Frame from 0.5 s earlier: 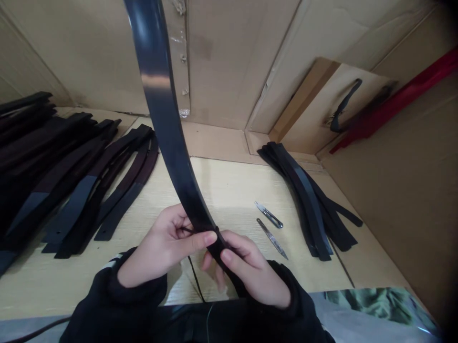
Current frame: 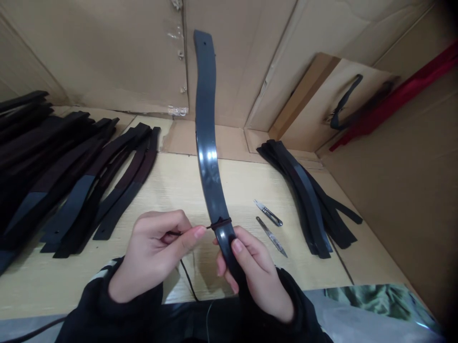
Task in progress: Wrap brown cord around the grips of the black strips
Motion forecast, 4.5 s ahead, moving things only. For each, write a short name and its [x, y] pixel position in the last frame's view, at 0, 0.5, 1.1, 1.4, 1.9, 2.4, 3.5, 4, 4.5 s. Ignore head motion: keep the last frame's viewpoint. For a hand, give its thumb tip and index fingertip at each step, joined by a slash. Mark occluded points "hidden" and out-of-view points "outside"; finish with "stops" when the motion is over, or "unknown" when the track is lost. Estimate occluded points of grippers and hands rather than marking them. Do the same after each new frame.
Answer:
curved black strip: [215, 200] [206, 216] [200, 196] [204, 198] [207, 212] [218, 217] [216, 211] [212, 212] [196, 207]
brown cord: [210, 227] [209, 224] [208, 222] [206, 230] [204, 235] [210, 241] [206, 247] [205, 244] [199, 236]
right hand: [231, 237]/[216, 246] [232, 249]/[212, 275] [227, 239]/[212, 247] [229, 240]/[220, 238] [231, 249]/[224, 256] [228, 253]/[217, 269] [204, 257]/[198, 290] [230, 243]/[200, 288] [222, 278]/[236, 230]

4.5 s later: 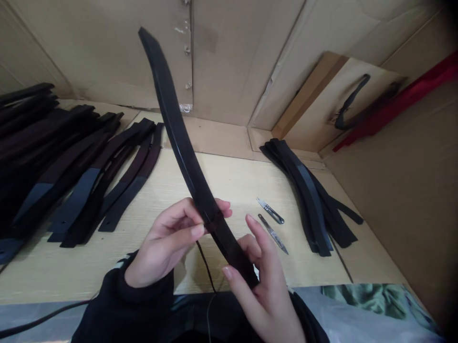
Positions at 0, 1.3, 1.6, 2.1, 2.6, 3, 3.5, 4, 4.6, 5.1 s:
curved black strip: [204, 200] [213, 211] [212, 212] [214, 211] [216, 210] [218, 217] [219, 213] [208, 212] [212, 206] [223, 206]
brown cord: [208, 227] [211, 243] [210, 244] [212, 241] [215, 237] [217, 240] [221, 238] [216, 243] [222, 230] [221, 234]
left hand: [204, 227]/[205, 233] [210, 238]/[210, 245] [210, 240]/[209, 243] [210, 238]/[215, 241] [213, 235]/[212, 243] [217, 237]/[216, 240] [221, 236]/[214, 246] [215, 245]/[226, 233] [222, 230]/[218, 238] [215, 232]/[212, 247]
right hand: [227, 269]/[242, 223] [219, 282]/[236, 234] [219, 278]/[235, 242] [218, 279]/[234, 234] [219, 278]/[242, 228] [228, 291]/[239, 245] [248, 272]/[229, 248] [249, 254]/[224, 250] [238, 258]/[227, 242] [245, 264]/[232, 268]

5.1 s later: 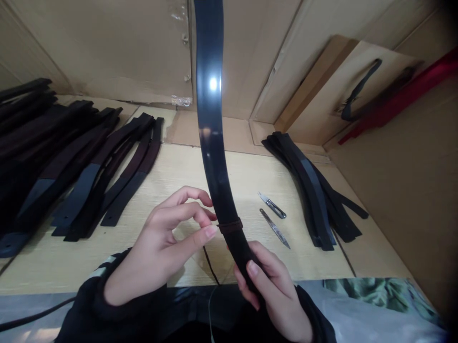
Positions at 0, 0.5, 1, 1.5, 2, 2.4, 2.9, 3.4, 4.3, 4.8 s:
curved black strip: [223, 200] [222, 203] [224, 204] [223, 219] [207, 229] [206, 211] [216, 202] [211, 204] [205, 213] [212, 209]
brown cord: [220, 228] [218, 236] [223, 245] [218, 252] [214, 259] [218, 233] [213, 230] [211, 233] [210, 242] [218, 234]
left hand: [214, 226]/[210, 241] [213, 235]/[206, 254] [213, 248]/[208, 267] [210, 245]/[203, 266] [215, 256]/[215, 267] [212, 232]/[207, 242] [205, 229]/[202, 243] [204, 237]/[201, 253] [206, 237]/[206, 249] [215, 231]/[215, 244]
right hand: [245, 258]/[232, 261] [247, 263]/[230, 263] [246, 263]/[229, 261] [249, 281]/[229, 279] [245, 277]/[225, 303] [220, 262]/[215, 250] [232, 261]/[215, 270] [232, 262]/[215, 266] [236, 268]/[213, 288] [220, 258]/[219, 230]

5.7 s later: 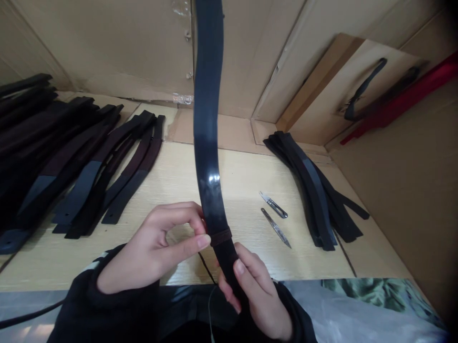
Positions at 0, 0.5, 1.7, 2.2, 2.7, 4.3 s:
curved black strip: [214, 210] [210, 209] [210, 218] [207, 218] [221, 200] [199, 205]
brown cord: [213, 239] [207, 236] [207, 247] [214, 243] [217, 225] [210, 226]
left hand: [210, 236]/[206, 249] [199, 236]/[197, 251] [202, 240]/[198, 253] [213, 237]/[209, 251] [201, 222]/[198, 242] [208, 221]/[206, 213]
right hand: [232, 257]/[219, 277] [226, 257]/[221, 282] [228, 268]/[220, 289] [217, 287]/[214, 256] [235, 248]/[223, 258] [232, 248]/[235, 275]

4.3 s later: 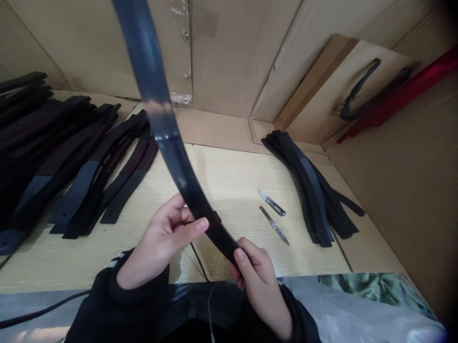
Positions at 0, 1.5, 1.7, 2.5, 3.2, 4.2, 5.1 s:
curved black strip: [198, 203] hidden hidden [183, 227] [194, 214] [211, 240] [201, 251]
brown cord: [210, 223] [203, 240] [201, 243] [187, 260] hidden [205, 291] [216, 283]
left hand: [208, 218]/[206, 210] [201, 231]/[202, 232] unknown

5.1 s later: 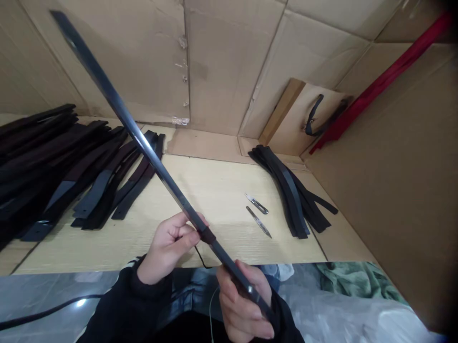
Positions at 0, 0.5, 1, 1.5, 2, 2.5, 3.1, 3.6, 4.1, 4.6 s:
curved black strip: [193, 216] [201, 208] [257, 186] [284, 146] [230, 101] [218, 96] [225, 104] [224, 89] [224, 93] [214, 91]
brown cord: [203, 234] [215, 224] [256, 197] [288, 144] [239, 87] [226, 83] [232, 85] [227, 81] [228, 82] [220, 85]
left hand: [199, 230]/[204, 224] [215, 220]/[216, 213] [245, 207]/[252, 201] [256, 165]/[245, 167] [204, 129]/[196, 125] [207, 118]/[200, 118] [220, 123]/[206, 116] [213, 108]/[214, 130] [214, 110]/[212, 131] [215, 118]/[205, 113]
right hand: [236, 254]/[237, 301] [216, 229]/[219, 207] [258, 182]/[250, 182] [284, 141]/[281, 138] [224, 92]/[226, 104] [231, 88]/[233, 119] [230, 86]/[230, 114] [231, 85]/[228, 111] [234, 84]/[229, 110] [228, 87]/[228, 115]

